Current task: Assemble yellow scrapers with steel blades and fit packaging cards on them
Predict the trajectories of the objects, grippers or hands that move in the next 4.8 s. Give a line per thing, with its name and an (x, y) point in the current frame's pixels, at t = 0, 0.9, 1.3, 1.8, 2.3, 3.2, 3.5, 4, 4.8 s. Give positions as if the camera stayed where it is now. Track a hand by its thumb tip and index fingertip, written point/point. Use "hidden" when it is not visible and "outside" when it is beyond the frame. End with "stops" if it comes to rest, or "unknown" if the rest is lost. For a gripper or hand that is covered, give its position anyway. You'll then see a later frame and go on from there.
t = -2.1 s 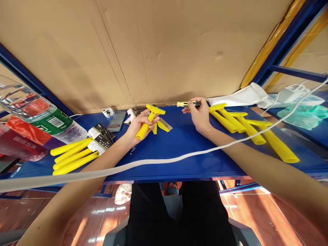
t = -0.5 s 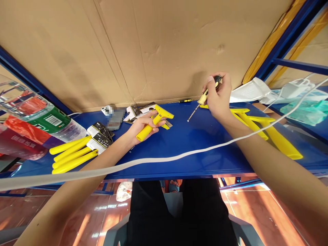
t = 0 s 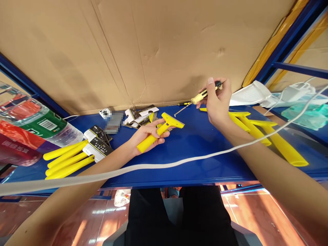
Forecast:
black and yellow screwdriver: (200, 96) (194, 100) stops
small silver screw: (175, 115) (169, 116) (169, 116) (169, 116) (169, 116) (167, 115) (165, 111) (166, 112) (167, 116)
right hand: (212, 78)/(210, 82) (201, 86)/(202, 89) (202, 85)/(202, 88) (201, 87)/(203, 88) (199, 94)/(203, 84) (198, 94)/(204, 85) (197, 95)/(205, 86) (198, 94)/(203, 85) (194, 96)/(202, 87)

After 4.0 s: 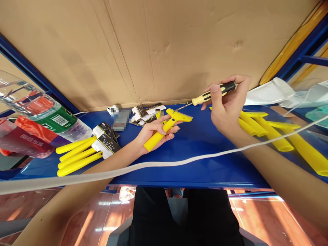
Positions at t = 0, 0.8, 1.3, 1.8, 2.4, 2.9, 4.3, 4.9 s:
black and yellow screwdriver: (207, 96) (206, 98) (201, 97) (200, 97) (198, 97) (196, 99) (196, 99) (193, 99)
small silver screw: (175, 111) (176, 114) (172, 111) (171, 110) (170, 109) (169, 109) (167, 108) (166, 108)
left hand: (165, 134)/(173, 115) (169, 140)/(175, 117) (172, 135)/(169, 114) (170, 134)/(169, 112) (168, 134)/(166, 113) (168, 133)/(166, 113) (168, 134)/(165, 116) (168, 134)/(166, 117)
right hand: (214, 91)/(218, 81) (208, 93)/(217, 84) (202, 99)/(212, 83) (197, 99)/(210, 83) (194, 101)/(205, 86) (197, 99)/(205, 87) (197, 99)/(205, 91) (193, 103)/(202, 89)

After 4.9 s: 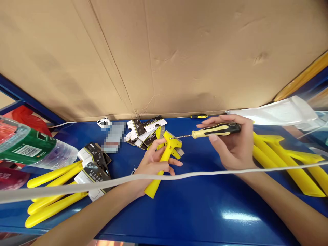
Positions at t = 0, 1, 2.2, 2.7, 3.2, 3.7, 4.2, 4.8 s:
yellow scraper: (163, 163) (163, 160) (169, 165) stops
black and yellow screwdriver: (208, 132) (202, 136) (210, 133) (212, 134) (212, 134) (213, 133) (214, 134) (212, 132)
left hand: (173, 170)/(170, 142) (169, 169)/(167, 142) (178, 174)/(169, 143) (177, 176)/(171, 145) stops
right hand: (207, 137)/(220, 121) (201, 143)/(214, 124) (208, 142)/(223, 111) (204, 141)/(224, 113) (204, 146)/(223, 112) (205, 141)/(227, 112) (207, 143)/(226, 115) (205, 142)/(229, 105)

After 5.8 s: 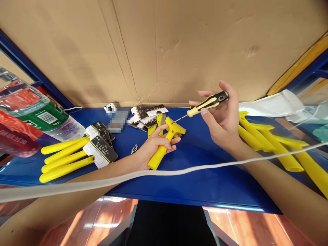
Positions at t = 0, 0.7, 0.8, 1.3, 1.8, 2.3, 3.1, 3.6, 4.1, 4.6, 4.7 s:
right hand: (198, 117)/(216, 87) (197, 115)/(212, 89) (197, 113)/(213, 89) (195, 117)/(213, 90) (199, 117)/(214, 91) (195, 116)/(214, 89) (190, 118)/(213, 101) (198, 116)/(210, 100) (198, 117)/(209, 98) (201, 115)/(213, 95) (199, 116)/(211, 96)

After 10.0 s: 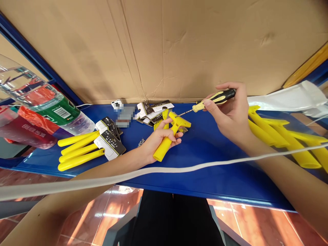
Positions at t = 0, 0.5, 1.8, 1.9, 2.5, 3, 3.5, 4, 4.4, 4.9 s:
yellow scraper: (170, 136) (170, 137) (171, 139) (171, 138) (171, 139) (171, 137) (171, 138) (171, 139) (171, 135) (150, 113)
black and yellow screwdriver: (208, 103) (207, 103) (211, 102) (208, 102) (210, 102) (206, 103) (207, 104) (211, 103) (215, 100) (213, 98)
left hand: (176, 140)/(173, 119) (176, 141)/(173, 121) (177, 144)/(176, 122) (177, 143)/(176, 122) (178, 145)/(177, 122) (177, 142)/(174, 122) (177, 143)/(174, 122) (178, 144)/(177, 122) (177, 143)/(176, 120) (156, 117)/(149, 97)
right hand: (204, 108)/(216, 89) (203, 111)/(216, 84) (208, 107)/(221, 81) (206, 107)/(218, 81) (204, 106)/(217, 85) (201, 110)/(213, 90) (201, 109)/(215, 94) (205, 108)/(220, 92) (207, 103)/(225, 92) (211, 100)/(227, 94)

